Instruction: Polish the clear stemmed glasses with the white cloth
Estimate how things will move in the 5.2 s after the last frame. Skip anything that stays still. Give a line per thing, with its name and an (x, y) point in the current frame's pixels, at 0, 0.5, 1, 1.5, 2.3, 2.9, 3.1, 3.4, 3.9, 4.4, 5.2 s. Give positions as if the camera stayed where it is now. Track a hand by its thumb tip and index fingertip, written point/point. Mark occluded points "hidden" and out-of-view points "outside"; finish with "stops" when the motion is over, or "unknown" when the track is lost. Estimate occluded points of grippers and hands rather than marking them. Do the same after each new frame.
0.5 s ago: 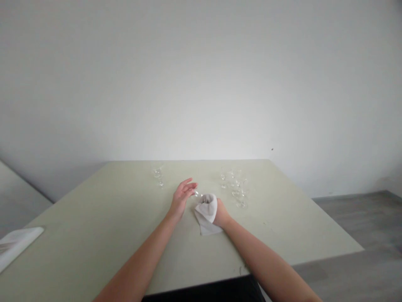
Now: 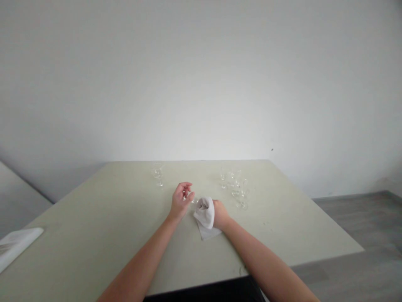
left hand: (194, 192)/(191, 186) (196, 196)/(190, 197) (196, 196)/(187, 200) stops

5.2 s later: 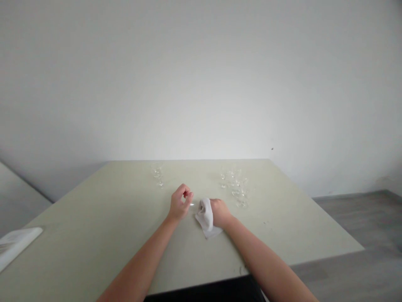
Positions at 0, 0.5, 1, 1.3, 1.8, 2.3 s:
white cloth: (206, 217) (205, 217) (206, 217) (207, 217) (207, 213) (209, 205)
clear stemmed glass: (195, 204) (195, 204) (194, 204) (194, 204) (198, 198) (196, 192)
left hand: (192, 193)/(188, 199) (191, 192)/(188, 199) (192, 192)/(188, 198) (192, 192)/(187, 199) (198, 193)/(192, 185) (190, 188)/(186, 182)
right hand: (206, 213)/(206, 210) (205, 213)/(205, 210) (205, 213)/(206, 210) (205, 213)/(205, 210) (206, 210)/(205, 209) (206, 202)/(204, 196)

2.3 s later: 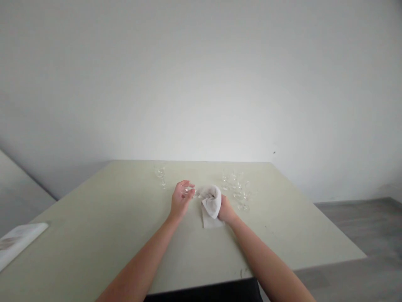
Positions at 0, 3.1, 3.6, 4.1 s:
white cloth: (212, 206) hidden (204, 235) (204, 223)
clear stemmed glass: (199, 193) (227, 187) stops
left hand: (194, 189)/(189, 183) (220, 214)/(224, 200) (218, 212)/(221, 199) (184, 181)/(169, 170)

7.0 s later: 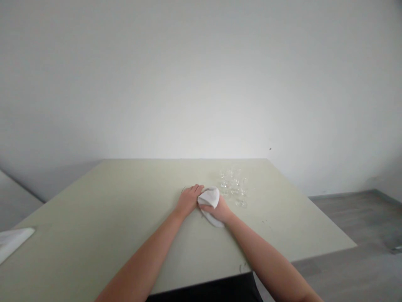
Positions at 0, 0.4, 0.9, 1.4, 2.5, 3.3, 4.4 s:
left hand: (200, 194)/(203, 190) (201, 195)/(202, 191) (201, 200)/(207, 192) (201, 200)/(205, 185) (206, 209)/(206, 188) (204, 206)/(206, 192) (206, 202)/(208, 191)
right hand: (202, 205)/(202, 196) (203, 207)/(203, 195) (203, 203)/(204, 196) (202, 207)/(205, 201) (207, 198)/(206, 196) (200, 208)/(202, 197) (212, 191)/(207, 193)

